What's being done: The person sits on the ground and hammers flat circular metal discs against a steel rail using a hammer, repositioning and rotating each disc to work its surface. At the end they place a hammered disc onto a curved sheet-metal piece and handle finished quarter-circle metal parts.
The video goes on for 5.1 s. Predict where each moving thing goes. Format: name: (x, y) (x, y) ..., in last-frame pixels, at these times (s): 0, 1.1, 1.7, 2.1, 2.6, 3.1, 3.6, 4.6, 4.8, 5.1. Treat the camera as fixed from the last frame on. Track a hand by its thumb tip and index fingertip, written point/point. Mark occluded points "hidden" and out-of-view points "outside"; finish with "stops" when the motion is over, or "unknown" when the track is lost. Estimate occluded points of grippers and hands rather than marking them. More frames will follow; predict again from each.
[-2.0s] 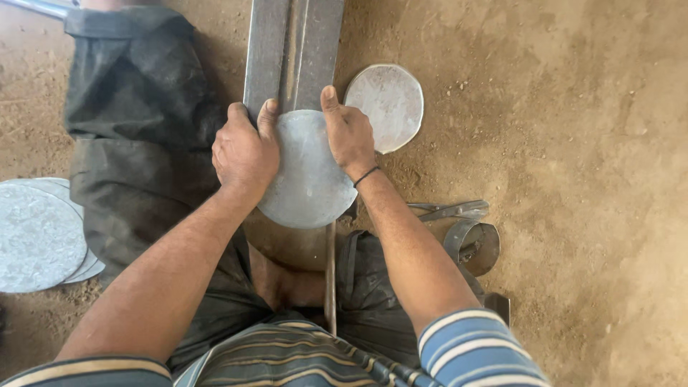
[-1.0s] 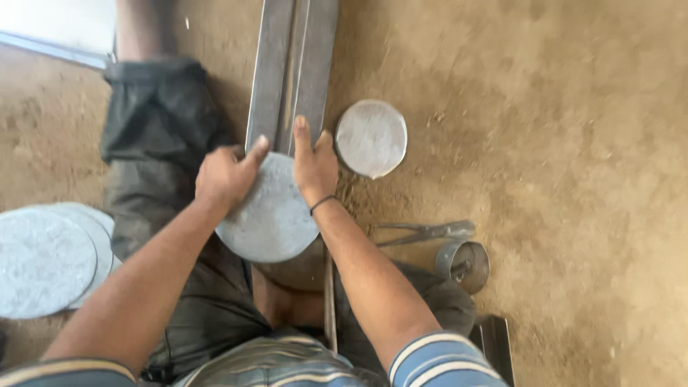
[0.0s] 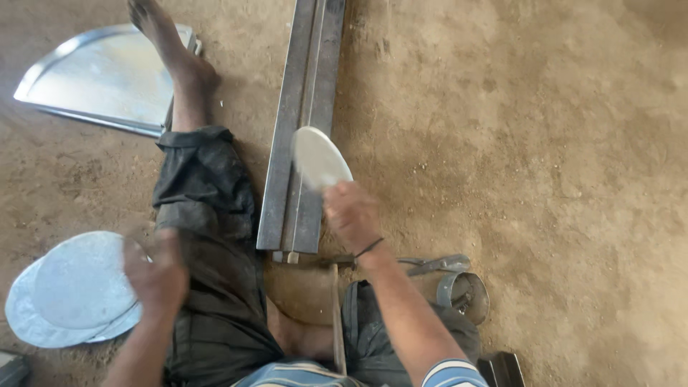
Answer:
round metal disc with raised rim: (323, 163) (308, 180) (309, 171) (289, 213) stops
hammer with wooden handle: (337, 304) (337, 304) (331, 288) (368, 295) (487, 292) (427, 261) (412, 263) (336, 273) (412, 274) (331, 265)
left hand: (167, 235)/(147, 227) (277, 195)/(285, 221) (296, 188)/(281, 176) (265, 207)/(266, 195) (272, 205)/(272, 199) (271, 202)/(272, 199) (269, 200)/(270, 196) (265, 195)/(267, 195) (266, 197)/(268, 202) (271, 199)/(273, 199)
right hand: (328, 202)/(329, 201) (308, 242)/(309, 245) (322, 307)/(338, 271) (366, 307)/(366, 278) (417, 308)/(395, 290) (391, 274)/(368, 275) (378, 274)/(365, 283) (344, 292)/(342, 314) (386, 312)/(363, 330) (348, 301)/(342, 319)

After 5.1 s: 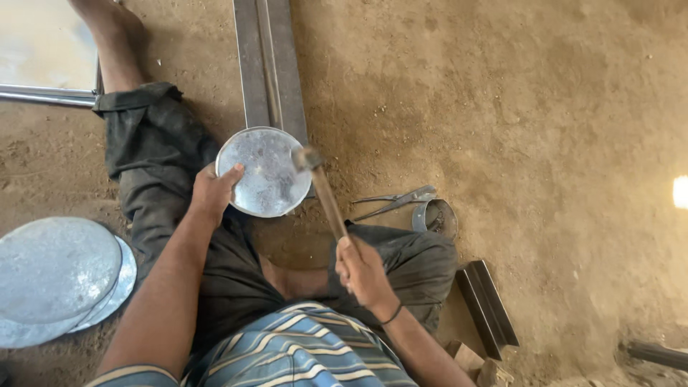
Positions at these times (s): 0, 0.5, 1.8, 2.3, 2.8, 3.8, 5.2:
round metal disc with raised rim: (263, 172) (269, 186) (265, 179) (271, 179) (269, 183) (263, 185) (269, 184)
hammer with wooden handle: (329, 204) (390, 169) (380, 145) (423, 144) (333, 176) (342, 202) (331, 202)
left hand: (249, 157)/(249, 157) (260, 166)/(253, 163) (262, 163)/(236, 139) (270, 163)/(245, 140) (264, 167)/(236, 150) (248, 171)/(222, 172) (265, 149)/(245, 147)
right hand: (346, 241)/(343, 260) (392, 216)/(376, 239) (384, 192)/(367, 212) (392, 190)/(373, 204) (339, 194)/(341, 214) (349, 227)/(350, 246) (346, 234)/(341, 250)

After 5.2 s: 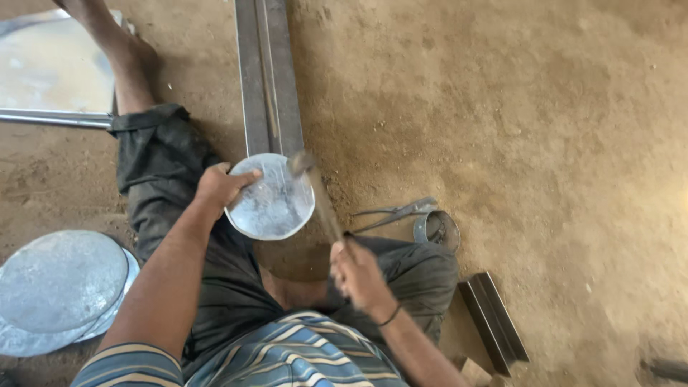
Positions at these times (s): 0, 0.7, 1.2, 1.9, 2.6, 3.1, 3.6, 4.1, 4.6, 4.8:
round metal disc with raised rim: (269, 197) (263, 200) (264, 200) (263, 200) (261, 193) (258, 193) (259, 193) (257, 193) stops
hammer with wooden handle: (327, 213) (406, 186) (372, 204) (361, 197) (349, 203) (374, 192) (386, 184) (416, 188) (368, 202) (341, 192)
left hand: (264, 164)/(247, 162) (252, 171)/(247, 177) (250, 168)/(245, 174) (247, 168)/(243, 175) (240, 164)/(237, 170) (231, 166)/(232, 168) (228, 172)/(229, 176) (222, 176)/(225, 178) (215, 175)/(219, 176) (217, 174)/(220, 176)
right hand: (343, 244)/(338, 261) (388, 230)/(371, 242) (363, 229)/(355, 247) (358, 232)/(353, 252) (357, 225)/(352, 247) (383, 229)/(370, 251) (391, 237)/(374, 261) (398, 245)/(377, 261) (360, 233)/(352, 248) (344, 223)/(341, 243)

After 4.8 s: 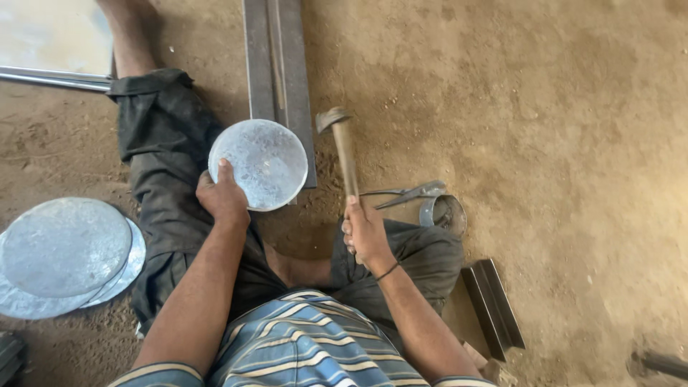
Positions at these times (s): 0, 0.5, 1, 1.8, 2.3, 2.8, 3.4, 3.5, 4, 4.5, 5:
round metal disc with raised rim: (258, 164) (260, 165) (269, 174) (264, 174) (264, 173) (262, 171) (262, 172) (262, 172) (260, 165) (268, 168) (266, 168)
hammer with wooden handle: (348, 170) (314, 170) (324, 219) (407, 140) (414, 162) (355, 180) (340, 158) (328, 171) (335, 180) (437, 131) (392, 139)
left hand: (221, 145)/(224, 148) (223, 144)/(229, 149) (251, 152)/(203, 136) (246, 149)/(242, 151) (245, 150)/(240, 152) (240, 146)/(237, 149) (241, 144)/(240, 145) (241, 148)/(234, 147) (235, 157)/(229, 155) (255, 139)/(246, 142) (248, 136)/(244, 138)
right hand: (350, 202)/(346, 222) (330, 200)/(331, 221) (332, 247)/(333, 258) (400, 208)/(380, 223) (392, 223)/(377, 242) (361, 203)/(357, 227) (344, 184)/(346, 209) (338, 186)/(341, 208) (339, 202)/(341, 221) (403, 201)/(379, 211) (385, 190)/(362, 202)

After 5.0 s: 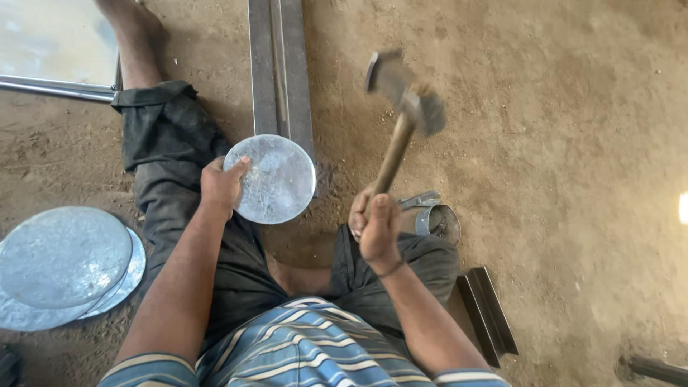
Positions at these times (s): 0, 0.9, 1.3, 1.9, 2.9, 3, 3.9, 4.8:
round metal disc with raised rim: (270, 180) (264, 179) (261, 177) (262, 176) (260, 176) (260, 177) (271, 176) (288, 154)
hammer with wooden handle: (394, 154) (344, 154) (344, 169) (425, 161) (346, 210) (363, 200) (338, 163) (344, 230)
left hand: (253, 148)/(249, 150) (242, 147)/(242, 145) (237, 145)/(234, 145) (236, 151)/(235, 152) (229, 155)/(231, 156) (231, 150)/(232, 150) (250, 145)/(250, 150) (307, 201)/(295, 158)
right hand: (388, 202)/(365, 213) (352, 177)/(349, 201) (355, 191)/(352, 215) (404, 215)/(381, 227) (350, 240)/(345, 260) (362, 231)/(353, 254) (341, 191)/(340, 213) (334, 237)/(337, 249)

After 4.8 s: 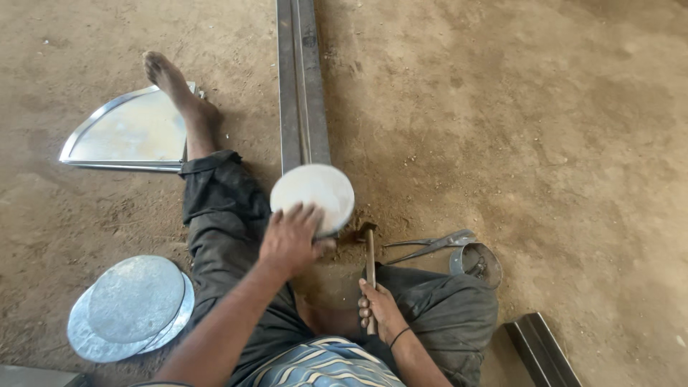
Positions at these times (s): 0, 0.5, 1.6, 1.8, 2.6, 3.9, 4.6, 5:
round metal disc with raised rim: (312, 200) (315, 201) (306, 218) stops
hammer with wooden handle: (371, 269) (370, 266) (367, 266) (409, 254) (401, 257) (370, 262) stops
left hand: (329, 240)/(318, 203) (303, 201)/(282, 179) (304, 200)/(289, 201) (304, 205)/(288, 204) (306, 203)/(286, 201) (309, 204)/(279, 191) (309, 206)/(287, 201) (305, 217)/(290, 214)
right hand: (361, 276)/(365, 289) (367, 271)/(364, 278) (368, 272)/(365, 287) (397, 265)/(386, 277) (392, 267)/(383, 281) (372, 270)/(369, 286) (376, 271)/(371, 286) (379, 273)/(375, 288)

